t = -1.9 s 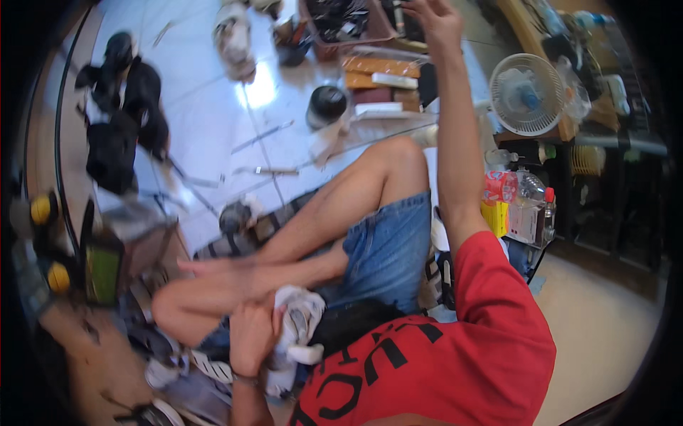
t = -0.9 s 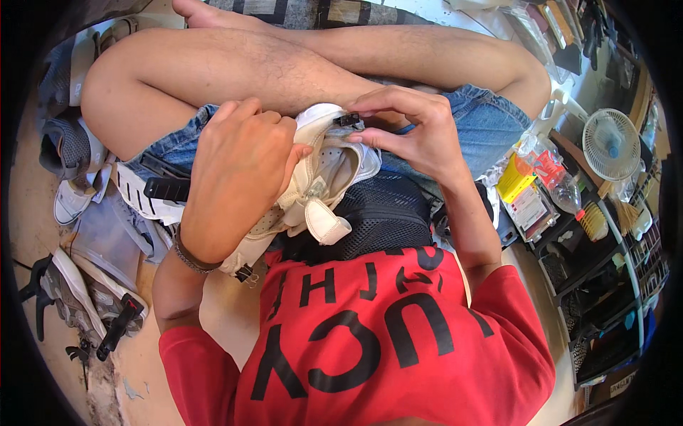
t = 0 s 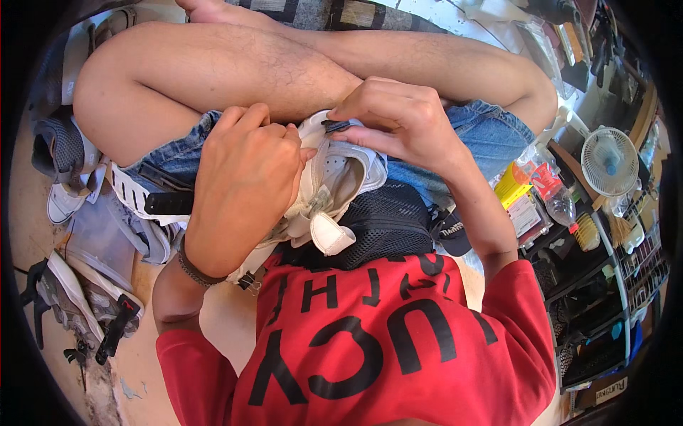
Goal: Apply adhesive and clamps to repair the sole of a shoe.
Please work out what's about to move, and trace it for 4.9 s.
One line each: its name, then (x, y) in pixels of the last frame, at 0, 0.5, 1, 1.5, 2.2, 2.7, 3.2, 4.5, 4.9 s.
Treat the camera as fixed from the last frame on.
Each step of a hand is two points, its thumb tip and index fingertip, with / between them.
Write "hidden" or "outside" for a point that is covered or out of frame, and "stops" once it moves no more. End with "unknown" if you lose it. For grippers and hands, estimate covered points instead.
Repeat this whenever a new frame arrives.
white sneaker: (326, 183) (322, 193) (311, 260) (317, 281) (314, 267) (210, 279) (527, 147) outside outside
small black binder clip: (335, 126) (305, 145) (237, 230) (250, 268) (249, 256) (106, 362) (409, 199) hidden hidden
left hand: (306, 150)/(288, 137) (265, 181)/(258, 148) (254, 242)/(242, 211) (284, 280)/(240, 253) (260, 240)/(253, 238) (111, 343)/(85, 355) outside outside outside
right hand: (348, 137)/(345, 120) (378, 212)/(355, 106) (331, 308)/(351, 241) (327, 299)/(355, 227) (314, 297)/(346, 235) (319, 295)/(263, 197) (497, 174)/(519, 132) outside outside

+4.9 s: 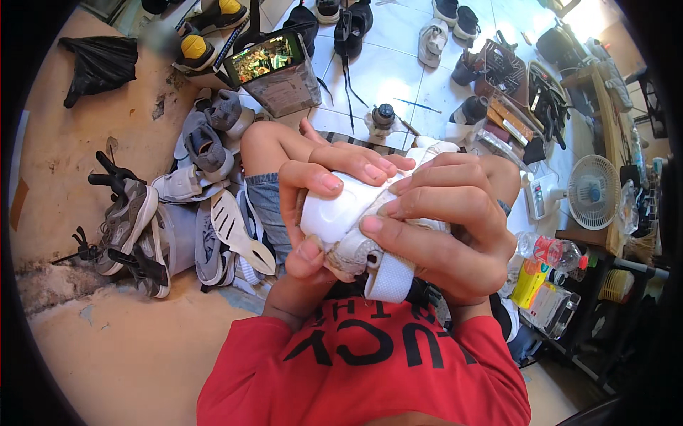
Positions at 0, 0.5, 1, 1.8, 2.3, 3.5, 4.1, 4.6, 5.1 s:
white sneaker: (368, 218) (365, 215) (371, 227) (339, 218) (346, 212) (383, 251) (422, 236) (463, 212) (441, 196)
left hand: (312, 258)/(334, 187) (302, 239)/(326, 170) (288, 256)/(307, 193) (267, 255)/(273, 189) (262, 237)/(273, 178) (296, 314)/(313, 241) (366, 289)/(395, 224) (434, 248)/(464, 178) (402, 207)/(433, 150)
right hand: (374, 237)/(372, 227) (369, 224)/(395, 166) (348, 239)/(496, 186) (360, 230)/(339, 211) (358, 225)/(350, 197) (389, 251)/(394, 234) (434, 221)/(439, 197) (462, 199)/(475, 169) (453, 176)/(461, 147)

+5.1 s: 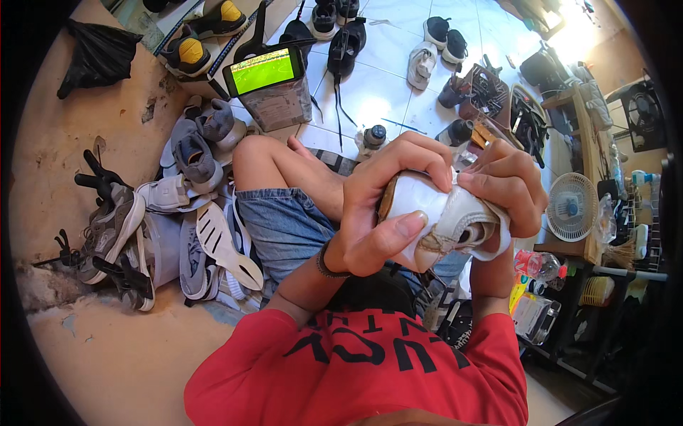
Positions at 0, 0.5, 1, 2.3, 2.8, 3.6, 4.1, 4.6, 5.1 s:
white sneaker: (443, 218) (428, 219) (427, 223) (435, 216) (420, 177) (339, 192) (354, 195) (345, 235) (432, 255)
left hand: (412, 228)/(437, 178) (361, 261)/(423, 181) (384, 296)/(378, 210) (412, 252)/(421, 196) (392, 186)/(403, 150) (288, 209)/(322, 154) (305, 224)/(327, 175) (262, 246)/(285, 221) (382, 275)/(404, 235)
right hand: (451, 200)/(460, 176) (434, 185)/(454, 166) (447, 211)/(462, 186) (442, 188)/(445, 163) (427, 167)/(429, 141) (361, 176)/(351, 142) (366, 170)/(375, 150) (367, 269)/(364, 222) (431, 282)/(431, 198)

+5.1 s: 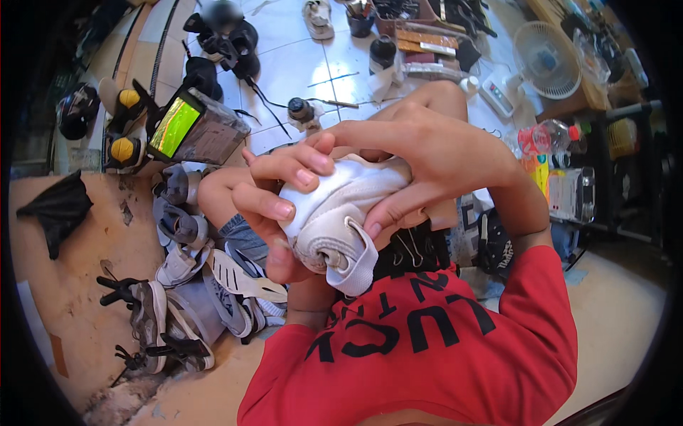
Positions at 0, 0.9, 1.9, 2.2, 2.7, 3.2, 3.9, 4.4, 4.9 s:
white sneaker: (347, 213) (439, 190) (428, 188) (428, 187) (435, 192) (450, 197) (437, 166) (436, 180) (435, 179)
large black spring clamp: hidden hidden hidden hidden hidden (461, 15) (476, 40) (466, 133) (450, 140)
small black binder clip: hidden hidden (406, 207) (406, 208) (406, 209) (402, 202) (396, 192) (406, 213) (402, 209)
left hand: (287, 265)/(290, 213) (424, 186)/(420, 161) (407, 185)/(411, 164) (406, 182)/(408, 161) (414, 191)/(409, 170) (414, 187)/(412, 172) (404, 167)/(397, 145) (415, 181)/(403, 153) (414, 174)/(394, 155)
right hand: (370, 240)/(321, 150) (431, 184)/(424, 153) (425, 183)/(416, 160) (423, 185)/(416, 164) (426, 189)/(418, 167) (452, 23)/(469, 17) (482, 60)/(476, 34) (482, 131)/(467, 109) (465, 124)/(446, 109)

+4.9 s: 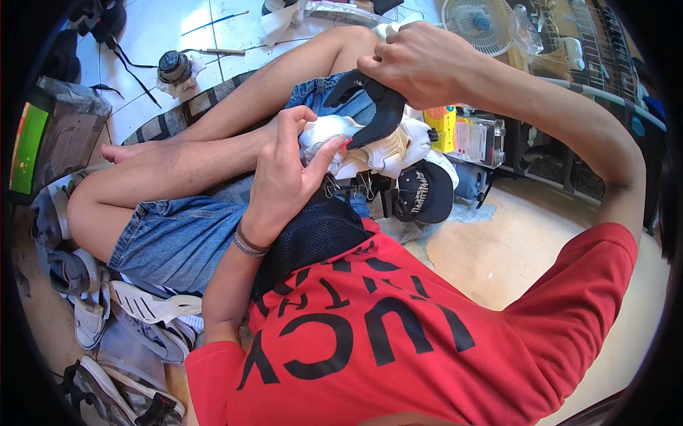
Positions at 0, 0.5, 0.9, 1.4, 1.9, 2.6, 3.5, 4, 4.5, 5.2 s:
white sneaker: (368, 146) (374, 153) (384, 158) (365, 182) (355, 192) (362, 190) (357, 191) (357, 194) (353, 197) (356, 189)
large black spring clamp: (379, 96) (363, 106) (364, 103) (379, 134) (396, 142) (403, 148) (387, 149) (367, 157) (357, 156) (310, 217)
small black binder clip: (330, 185) (331, 194) (346, 207) hidden hidden hidden hidden hidden hidden hidden
left hand: (340, 141)/(310, 117) (335, 144)/(305, 139) (344, 161)/(316, 151) (355, 199)/(335, 178) (355, 217)/(341, 194) (358, 213)/(351, 196) (360, 210)/(349, 190) (370, 219)/(346, 192) (359, 215)/(335, 191) (321, 233)/(291, 190)
right hand: (400, 79)/(378, 60) (377, 74)/(357, 64) (381, 74)/(351, 61) (463, 77)/(374, 28) (495, 93)/(406, 45) (488, 92)/(429, 51) (454, 62)/(389, 51) (471, 83)/(377, 35) (378, 211)/(322, 151) (381, 197)/(366, 167)

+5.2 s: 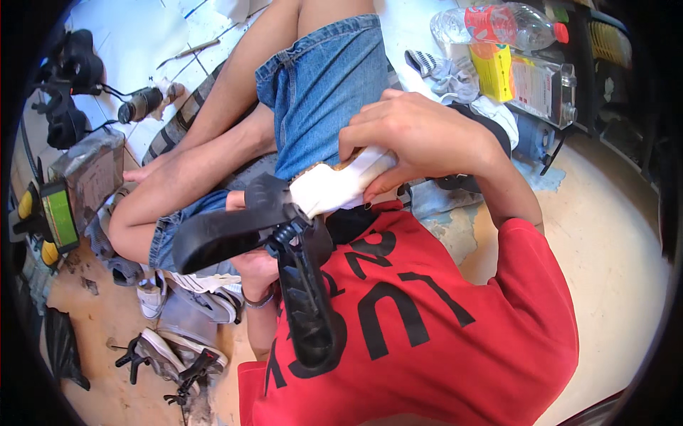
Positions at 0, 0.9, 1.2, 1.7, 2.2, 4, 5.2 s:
white sneaker: (339, 186) (356, 176) (344, 171) (350, 168) (202, 239) (172, 260) (164, 268)
large black spring clamp: (280, 229) (263, 223) (240, 189) (216, 177) (132, 273) (164, 323) (168, 317)
small black binder clip: hidden hidden hidden (295, 231) (213, 303) hidden hidden
left hand: (303, 238)/(262, 199) (291, 220)/(240, 179) (270, 217)/(220, 187) (258, 211)/(207, 176) (187, 290)/(158, 275) (183, 276)/(171, 260) (173, 270)/(156, 278)
right hand: (373, 194)/(352, 156) (410, 157)/(395, 123) (384, 147)/(371, 119) (372, 155)/(354, 131) (189, 219)/(175, 204) (164, 260)/(152, 225) (191, 266)/(134, 240)

